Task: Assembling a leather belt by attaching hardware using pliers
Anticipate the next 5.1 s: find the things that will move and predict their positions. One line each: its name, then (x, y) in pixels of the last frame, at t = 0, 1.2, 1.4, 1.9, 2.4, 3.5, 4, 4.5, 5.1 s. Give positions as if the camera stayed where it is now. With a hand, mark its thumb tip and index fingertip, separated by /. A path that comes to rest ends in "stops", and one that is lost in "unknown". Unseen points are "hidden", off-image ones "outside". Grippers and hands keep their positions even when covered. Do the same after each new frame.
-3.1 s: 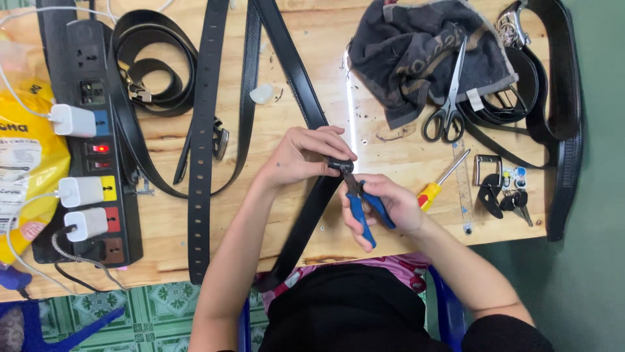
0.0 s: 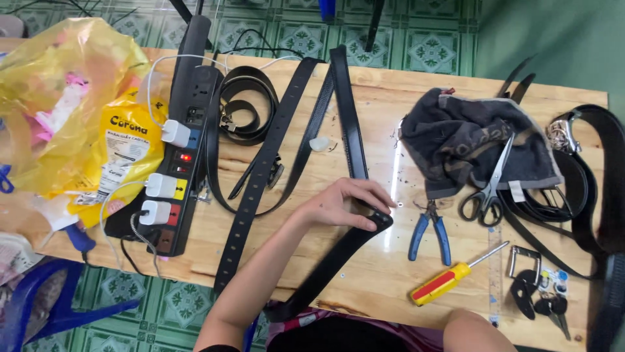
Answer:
blue-handled pliers: (431, 227) (446, 213) (433, 204) (423, 201) (433, 196) (417, 201) (424, 198) (422, 207) (416, 210)
long black leather belt strap: (379, 219) (386, 193) (378, 187) (383, 177) (389, 185) (385, 188) (392, 186) (391, 191) (386, 193)
left hand: (377, 232)/(391, 213) (390, 193)/(395, 192) (383, 185)/(389, 184) (380, 176)/(389, 163) (389, 191)/(377, 159) (389, 194)/(387, 171) (386, 187)/(399, 183) (386, 183)/(392, 191) (398, 203)/(389, 195)
right hand: outside/(624, 322) (448, 244)/(438, 194) (423, 211)/(426, 177) (408, 206)/(419, 178) (426, 201)/(421, 180) (431, 216)/(402, 191) (424, 205)/(408, 181) (423, 223)/(404, 193) (424, 224)/(399, 200)

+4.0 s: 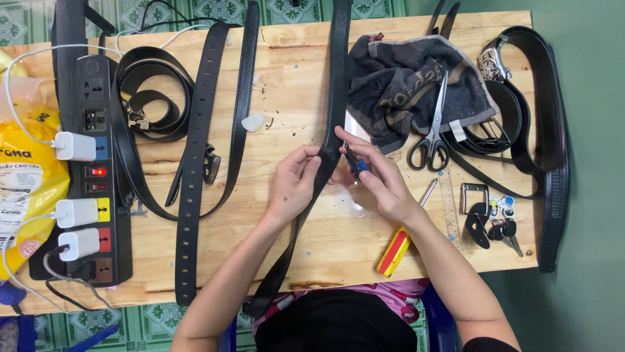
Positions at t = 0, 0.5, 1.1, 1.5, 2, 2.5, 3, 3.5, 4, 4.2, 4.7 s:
blue-handled pliers: (355, 166) (353, 178) (351, 181) (354, 175) (345, 190) (348, 192) (350, 191) (351, 188) (351, 191) (344, 194) (345, 196)
long black leather belt strap: (329, 156) (324, 164) (321, 166) (328, 171) (324, 165) (327, 164) (327, 163) (326, 164) stops
left hand: (324, 158)/(335, 151) (319, 156)/(327, 163) (335, 175)/(324, 168) (337, 179)/(331, 158) (332, 176)/(327, 157) (333, 174)/(329, 158) (331, 166)/(328, 158) (331, 168)/(326, 160) (328, 174)/(323, 159) stops
right hand: (360, 172)/(341, 149) (359, 193)/(337, 164) (363, 192)/(336, 171) (363, 185)/(346, 159) (360, 186)/(329, 199) (358, 188)/(334, 207) (358, 180)/(333, 197) (358, 180)/(340, 197) (361, 196)/(338, 200) (357, 189)/(332, 203) (355, 191)/(333, 203)

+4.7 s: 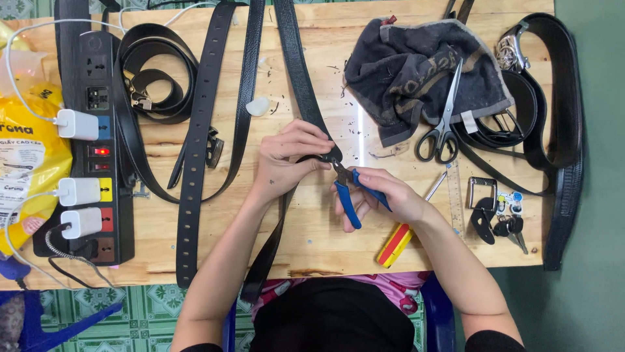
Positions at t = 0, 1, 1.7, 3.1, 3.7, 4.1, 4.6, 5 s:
blue-handled pliers: (351, 185) (348, 185) (357, 188) (339, 198) (342, 197) (344, 197) (345, 197) (363, 188)
long black leather belt strap: (331, 155) (326, 169) (326, 163) (328, 166) (330, 166) (330, 166) (330, 166) (324, 158)
left hand: (336, 165)/(330, 150) (331, 173)/(331, 162) (326, 161)/(327, 156) (332, 175)/(328, 156) (332, 176)/(329, 157) (333, 177)/(328, 157) (333, 176)/(329, 160) (329, 166)/(324, 150)
right hand: (361, 180)/(338, 192) (353, 191)/(338, 183) (354, 203)/(344, 180) (355, 196)/(319, 201) (360, 194)/(320, 199) (360, 193)/(320, 197) (362, 193)/(322, 199) (376, 187)/(336, 188)

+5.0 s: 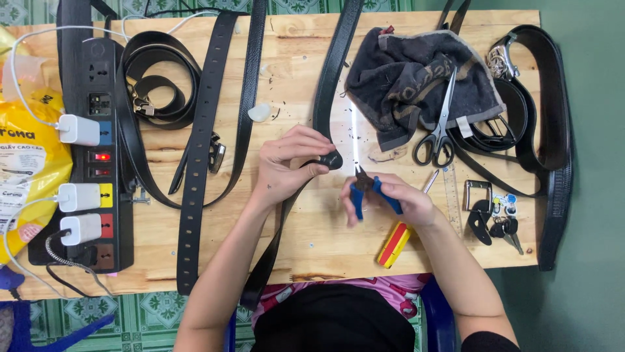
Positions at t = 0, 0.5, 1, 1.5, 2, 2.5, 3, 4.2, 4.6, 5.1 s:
blue-handled pliers: (368, 189) (362, 170) (362, 170) (370, 169) (364, 169) (363, 170) (363, 169) (368, 166) (361, 167) (360, 167)
long black leather belt strap: (330, 160) (330, 148) stops
left hand: (335, 168)/(331, 152) (334, 153)/(330, 142) stops
right hand: (381, 188)/(341, 190) (353, 178)/(352, 146) (352, 175)/(352, 147) (361, 174)/(354, 152) (355, 175)/(354, 147) (355, 177)/(353, 149) (353, 175)/(354, 147) (355, 172)/(357, 142) (351, 172)/(355, 144) (351, 170)/(355, 147)

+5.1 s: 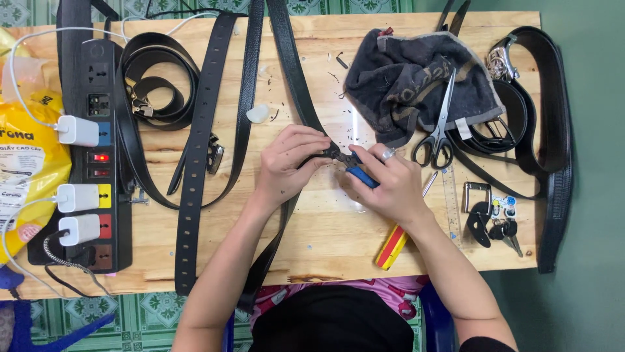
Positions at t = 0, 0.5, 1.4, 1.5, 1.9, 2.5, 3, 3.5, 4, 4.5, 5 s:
blue-handled pliers: (357, 168) (376, 165) (358, 167) (358, 168) (384, 166) (374, 164) (373, 164) (366, 162) (385, 154) (390, 151) (385, 161)
long black leather belt strap: (330, 151) (321, 147) (330, 151) (330, 151) (327, 147) (318, 138) (331, 159) (346, 165) (348, 173) stops
left hand: (335, 156)/(332, 146) (325, 149)/(320, 140) (334, 156)/(332, 146) (334, 155)/(332, 145) (334, 152)/(329, 141) (313, 142)/(307, 117) (328, 167)/(328, 132) (336, 175)/(336, 127) (318, 135)/(300, 82) (352, 139)/(361, 66) (369, 148)/(371, 127)
right hand: (348, 171)/(352, 148) (367, 175)/(361, 154) (346, 168)/(353, 142) (350, 169)/(355, 148) (366, 169)/(369, 144) (360, 164)/(368, 139) (357, 165)/(366, 140) (379, 153)/(351, 136) (392, 152)/(375, 132) (390, 164)/(378, 135) (374, 155)/(388, 131)

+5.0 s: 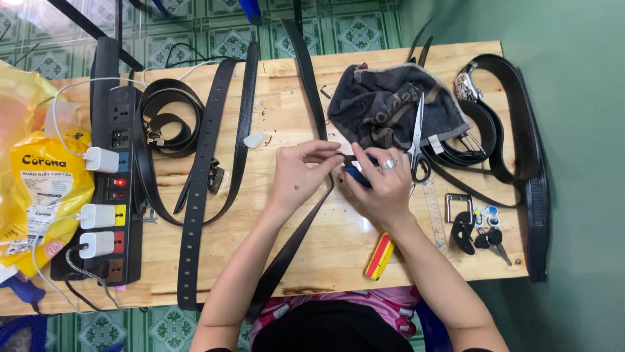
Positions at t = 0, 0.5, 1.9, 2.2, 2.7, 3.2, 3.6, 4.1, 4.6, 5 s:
blue-handled pliers: (354, 170) (357, 169) (352, 187) (353, 178) stops
left hand: (341, 160)/(341, 142) (315, 150)/(310, 122) (326, 168)/(326, 148) (331, 167)/(329, 158) (332, 164)/(331, 161) (331, 163)/(334, 160) (331, 166)/(330, 154) (332, 167)/(333, 165) (330, 166)/(332, 156) (333, 168)/(330, 148)
right hand: (346, 166)/(354, 144) (350, 170)/(345, 146) (340, 194)/(331, 172) (341, 184)/(349, 152) stops

